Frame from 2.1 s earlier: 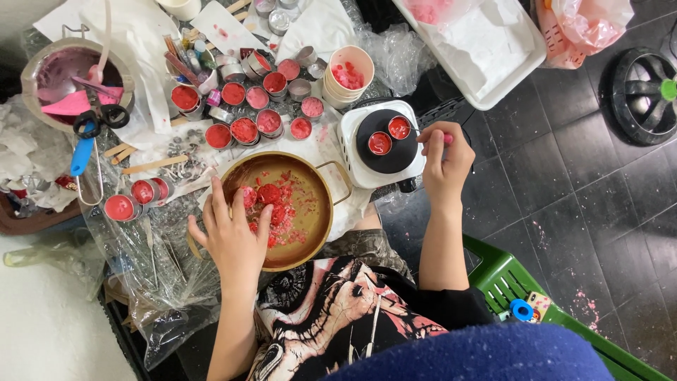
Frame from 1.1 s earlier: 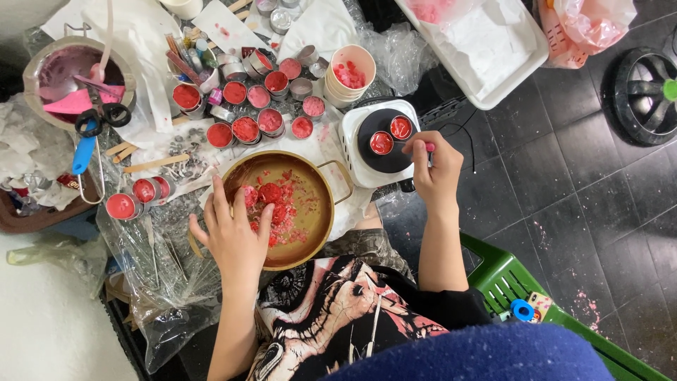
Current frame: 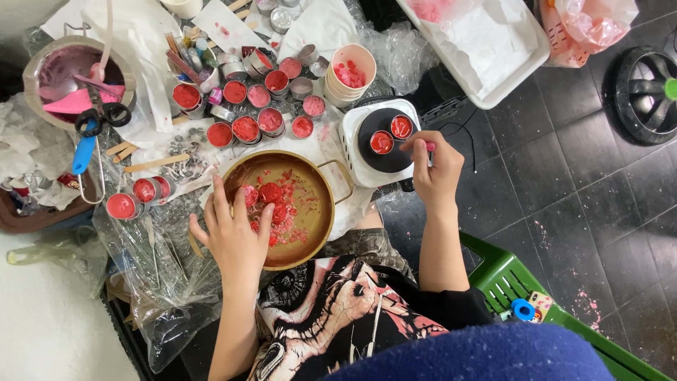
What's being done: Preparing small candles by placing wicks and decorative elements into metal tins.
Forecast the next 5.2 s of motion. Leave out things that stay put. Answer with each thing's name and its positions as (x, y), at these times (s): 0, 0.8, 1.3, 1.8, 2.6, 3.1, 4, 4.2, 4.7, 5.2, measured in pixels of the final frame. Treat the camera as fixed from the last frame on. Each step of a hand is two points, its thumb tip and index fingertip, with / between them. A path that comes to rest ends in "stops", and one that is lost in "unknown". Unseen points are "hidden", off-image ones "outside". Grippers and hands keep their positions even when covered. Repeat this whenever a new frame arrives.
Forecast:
pink-handled metal pick: (417, 146) (422, 147) (428, 138) (434, 140) (419, 148) (422, 147) (420, 145) (421, 147) (422, 148) (442, 134)
right hand: (418, 135)/(410, 140) (427, 137)/(416, 142) (429, 129)/(421, 133) (439, 132)/(428, 135) (420, 139)/(412, 144) (425, 137)/(416, 143) (421, 136)/(414, 141) (424, 137)/(415, 141) (424, 137)/(416, 143) (449, 127)/(435, 130)

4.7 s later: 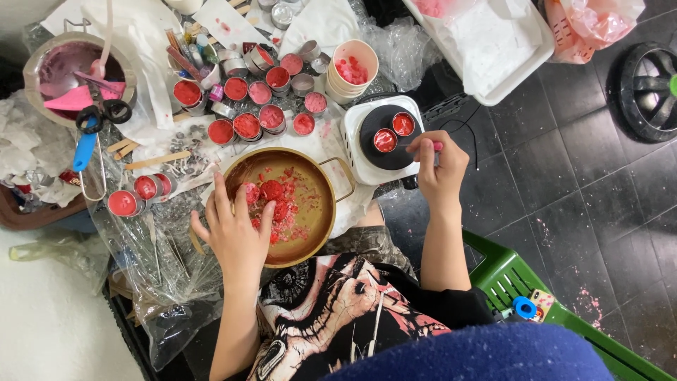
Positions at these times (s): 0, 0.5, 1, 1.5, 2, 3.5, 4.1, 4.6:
pink-handled metal pick: (423, 145) (442, 131) (438, 130) (435, 134) (434, 134) (422, 145) stops
right hand: (425, 134)/(417, 140) (450, 124)/(436, 127) (443, 123)/(432, 126) (440, 125)/(430, 129) (438, 128)/(427, 131) (426, 138)/(418, 141) stops

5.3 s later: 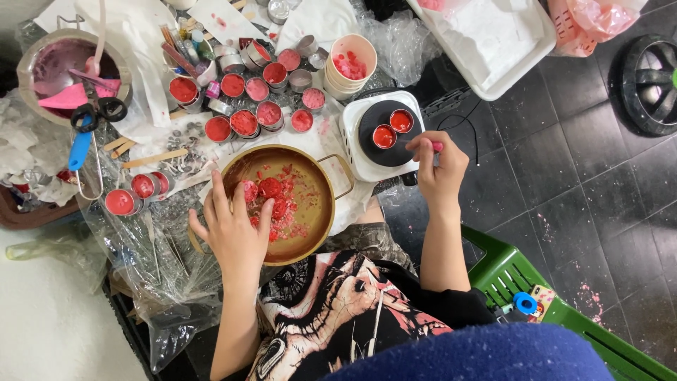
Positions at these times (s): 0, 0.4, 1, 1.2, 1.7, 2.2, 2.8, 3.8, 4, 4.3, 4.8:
pink-handled metal pick: (422, 144) (422, 144) (415, 144) (417, 143) (418, 144) (429, 140) (434, 141) (358, 217) (359, 207) stops
right hand: (424, 135)/(416, 140) (425, 134)/(417, 140) (417, 135)/(410, 138) (418, 134)/(411, 138) (421, 135)/(414, 140) (436, 131)/(425, 136) (449, 133)/(433, 139) (356, 217)/(359, 216) (357, 205)/(357, 206) (355, 201)/(359, 202) (358, 203)/(363, 205)

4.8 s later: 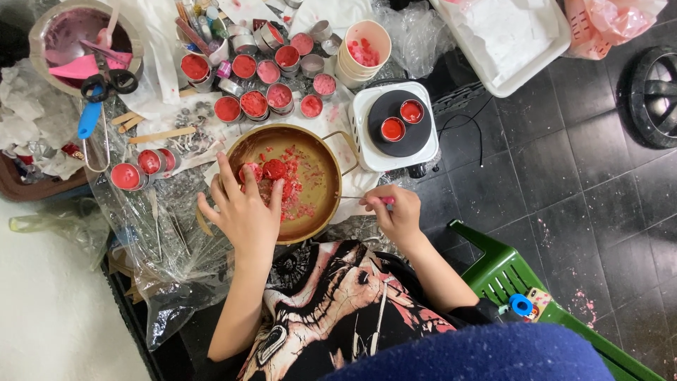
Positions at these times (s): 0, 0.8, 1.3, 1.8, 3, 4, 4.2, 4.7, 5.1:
pink-handled metal pick: (370, 199) (365, 196) (356, 192) (356, 190) (429, 153) stops
left hand: (278, 182)/(247, 170) (279, 182)/(247, 169) (283, 183)/(252, 166) (320, 213)/(311, 203) (293, 196)/(276, 171) (199, 168)/(196, 151) (208, 174)/(199, 156) (212, 195)/(209, 185) (206, 195)/(205, 177)
right hand: (368, 194)/(373, 197) (360, 194)/(363, 192) (359, 189)/(353, 192) (356, 184)/(352, 187) (431, 147)/(425, 146) stops

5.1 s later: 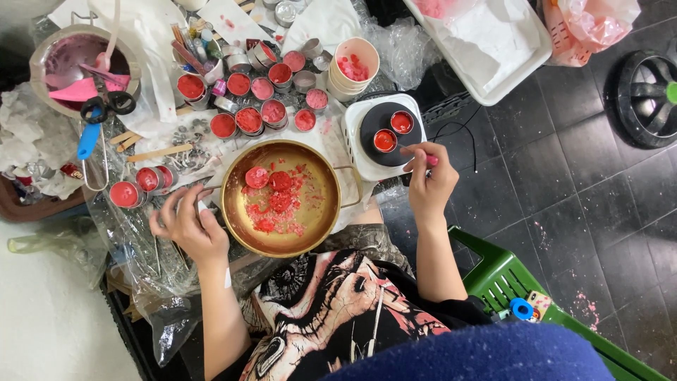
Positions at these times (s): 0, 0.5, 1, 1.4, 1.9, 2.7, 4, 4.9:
left hand: (203, 204)/(202, 187) (219, 210)/(210, 192) stops

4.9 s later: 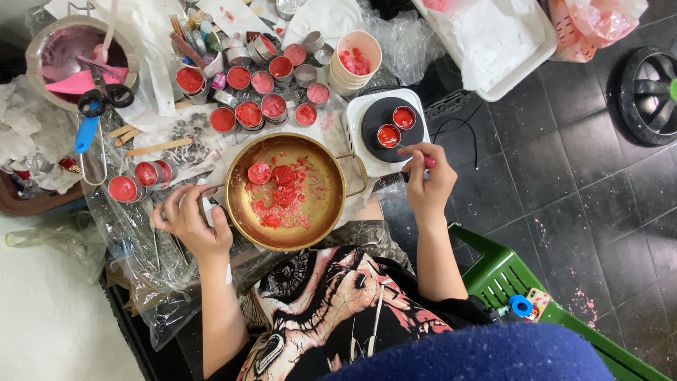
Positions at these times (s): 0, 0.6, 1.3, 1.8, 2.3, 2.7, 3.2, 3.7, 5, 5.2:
pink-handled metal pick: (417, 156) (418, 155) (435, 148) (414, 165) (353, 221) (361, 221) (357, 203) (360, 206) (436, 133) (433, 132)
right hand: (419, 147)/(415, 148) (420, 147)/(416, 149) (448, 143)/(436, 144) (421, 161)/(411, 162) (353, 222)/(353, 220) (362, 221)/(364, 222) (361, 204)/(355, 205) (362, 204)/(360, 206) (441, 127)/(434, 128) (436, 128)/(429, 128)

